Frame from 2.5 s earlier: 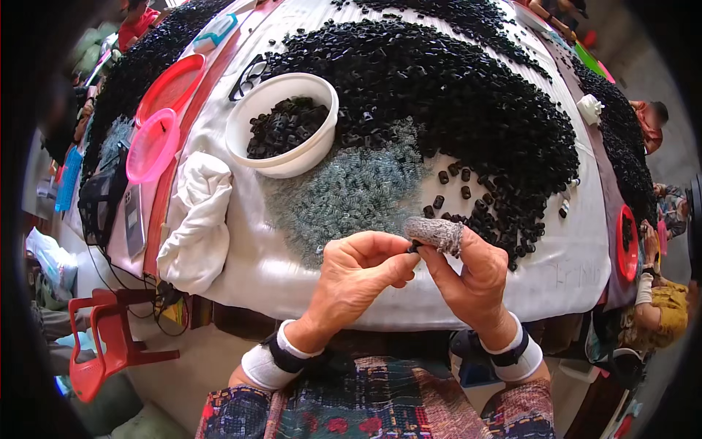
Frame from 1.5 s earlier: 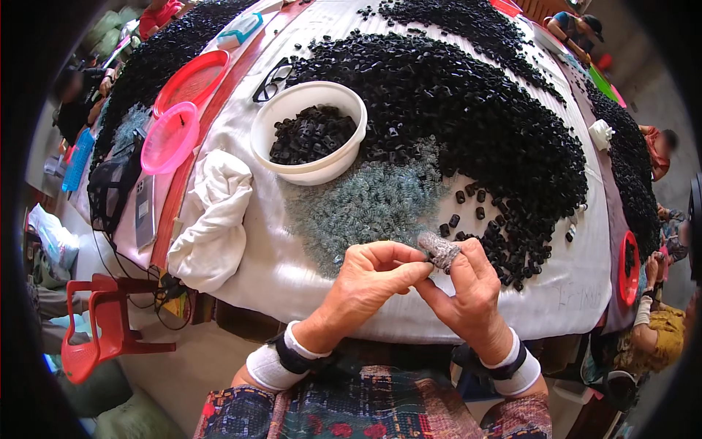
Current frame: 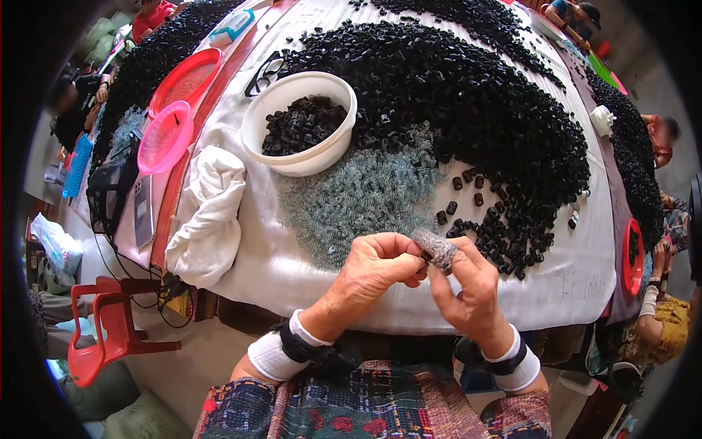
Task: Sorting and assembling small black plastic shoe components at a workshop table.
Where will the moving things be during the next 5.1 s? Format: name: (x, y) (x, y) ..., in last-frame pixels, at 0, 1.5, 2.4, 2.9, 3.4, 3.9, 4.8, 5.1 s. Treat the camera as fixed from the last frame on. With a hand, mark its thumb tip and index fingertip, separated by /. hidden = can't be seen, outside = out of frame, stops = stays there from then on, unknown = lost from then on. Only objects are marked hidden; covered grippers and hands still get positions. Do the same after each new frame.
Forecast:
left hand: (419, 257)/(423, 258) (421, 264)/(419, 253) (417, 254)/(418, 252) (416, 260)/(421, 259) (433, 254)/(433, 255) (442, 262)/(442, 262) (425, 260)/(427, 253) (421, 264)/(420, 252)
right hand: (428, 268)/(431, 249) (436, 249)/(439, 230) (427, 262)/(433, 232) (409, 276)/(425, 240) (425, 263)/(432, 233) (437, 267)/(444, 243) (434, 250)/(428, 231) (435, 251)/(435, 232)

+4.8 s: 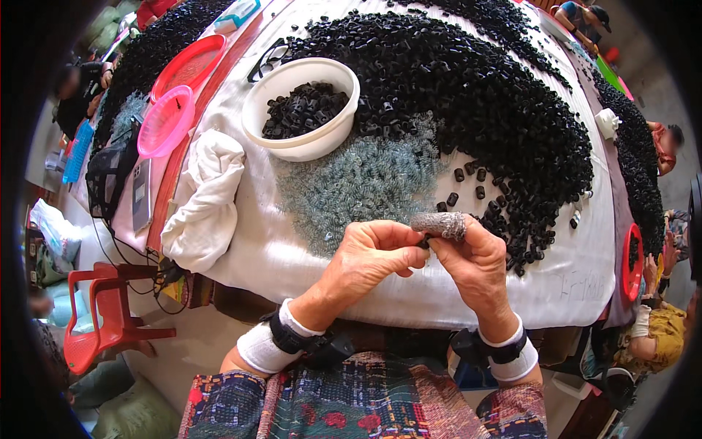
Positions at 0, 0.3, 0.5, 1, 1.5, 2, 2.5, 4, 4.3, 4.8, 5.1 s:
left hand: (423, 251)/(425, 244) (420, 255)/(419, 243) (420, 258)/(419, 245) (417, 252)/(416, 242) (415, 247)/(414, 242) (416, 245)/(421, 246) (426, 247)/(426, 250) (431, 244)/(430, 251) (433, 244)/(432, 249) (434, 235)/(433, 242) (437, 236)/(437, 241)
right hand: (433, 241)/(427, 221) (434, 242)/(435, 223) (436, 242)/(436, 226) (429, 241)/(429, 224) (424, 254)/(425, 226) (409, 260)/(420, 225) (425, 255)/(429, 231) (426, 251)/(432, 229) (429, 248)/(436, 240) (428, 239)/(436, 221) (428, 241)/(435, 220)

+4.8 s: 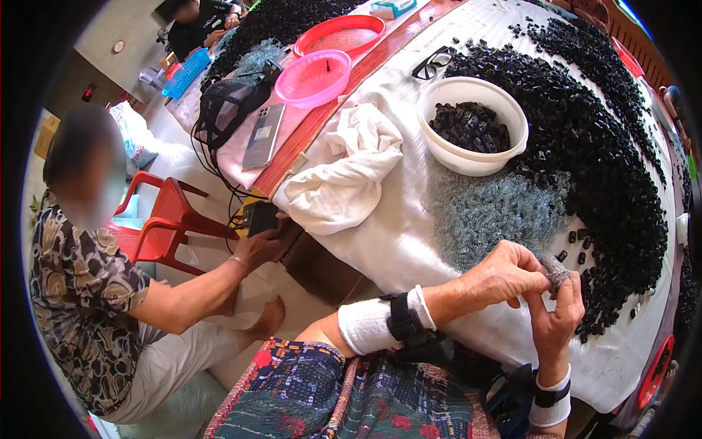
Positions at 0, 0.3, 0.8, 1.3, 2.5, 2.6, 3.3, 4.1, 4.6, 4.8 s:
left hand: (548, 281)/(541, 287) (550, 283)/(544, 287) (550, 289)/(544, 290) (545, 276)/(541, 271) (548, 277)/(542, 277) (547, 277)/(542, 277) (539, 270)/(536, 270) stops
right hand: (536, 283)/(550, 269) (536, 285)/(549, 268) (539, 290)/(549, 284) (538, 286)/(551, 267) (539, 292)/(554, 273) (538, 293)/(553, 273) (534, 296)/(553, 271) (540, 293)/(555, 268) stops

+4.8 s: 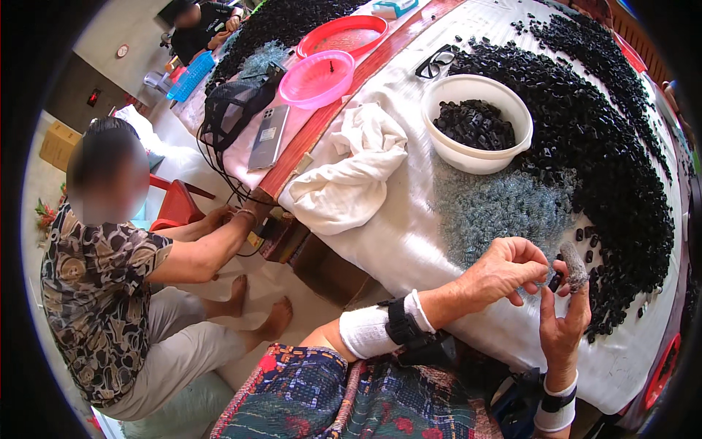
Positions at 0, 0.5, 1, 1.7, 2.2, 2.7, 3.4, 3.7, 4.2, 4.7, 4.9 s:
small black plastic cap: (555, 282) (555, 283) (554, 284) (556, 281) (540, 287) (510, 164) hidden hidden hidden hidden hidden
left hand: (547, 268)/(545, 268) (548, 266)/(545, 264) (551, 254)/(547, 252) (552, 251)/(549, 248) (541, 280)/(538, 284) (509, 171)/(515, 169) (501, 162)/(506, 165) (527, 241)/(525, 241) unknown
right hand: (549, 290)/(565, 263) (549, 290)/(566, 263) (549, 292)/(565, 264) (551, 290)/(565, 264) (530, 292)/(549, 269) (557, 289)/(580, 262) (577, 285)/(583, 272) (566, 283)/(567, 266) (586, 276)/(590, 258) (563, 266)/(561, 249) (569, 274)/(569, 255)

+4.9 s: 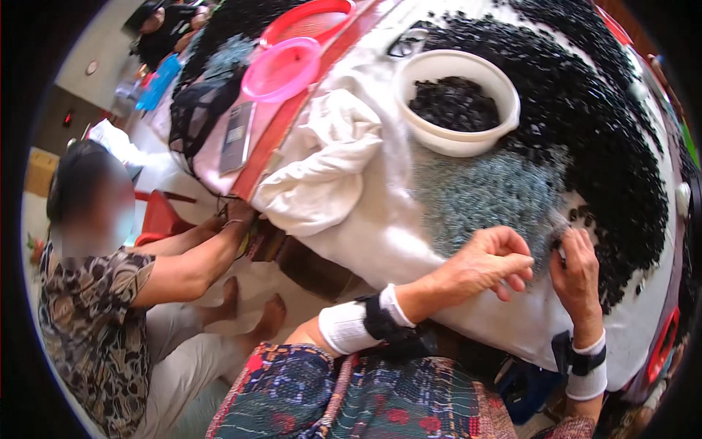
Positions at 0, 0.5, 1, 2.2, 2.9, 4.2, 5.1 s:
small black plastic cap: (560, 254) (568, 249) hidden (512, 259) (519, 260) (519, 245) (510, 251)
left hand: (532, 258)/(527, 259) (541, 261)/(534, 261) (558, 274)/(548, 270) (509, 258)/(517, 249) (516, 263)/(522, 253) (516, 251)/(521, 238) (508, 248)/(510, 241)
right hand: (562, 254)/(562, 234) (567, 251)/(569, 231) (556, 284)/(559, 260) (593, 236)/(593, 216) (586, 208)/(583, 183) (578, 209)/(578, 189) (559, 269)/(559, 251)

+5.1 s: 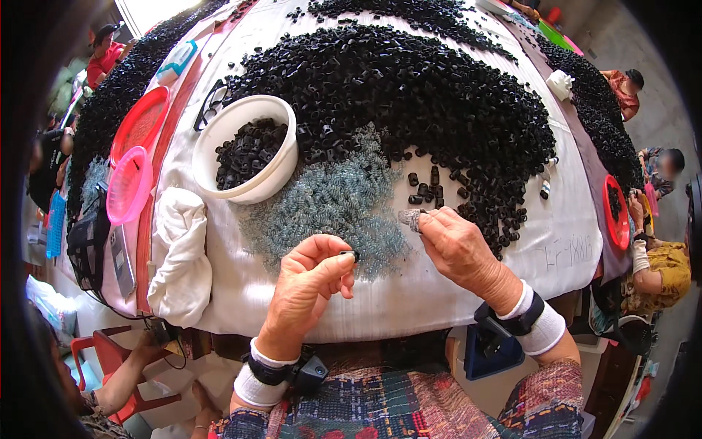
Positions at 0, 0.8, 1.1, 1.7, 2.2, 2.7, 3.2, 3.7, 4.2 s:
small black plastic cap: (351, 256) (388, 265) (391, 268) (402, 264) (379, 255) (382, 259) (408, 264) stops
left hand: (346, 255)/(348, 247) (385, 273)/(380, 257) (391, 277)/(386, 263) (397, 272)/(398, 257) (372, 262)/(373, 247) (375, 266)/(376, 251) (402, 272)/(408, 259) (404, 277)/(405, 262) (402, 275)/(400, 259)
right hand: (432, 236)/(419, 221) (410, 268)/(398, 248) (412, 269)/(402, 250) (426, 258)/(421, 238) (462, 229)/(458, 218) (444, 241)/(438, 228) (430, 267)/(428, 254) (421, 266)/(424, 246) (418, 268)/(417, 249)

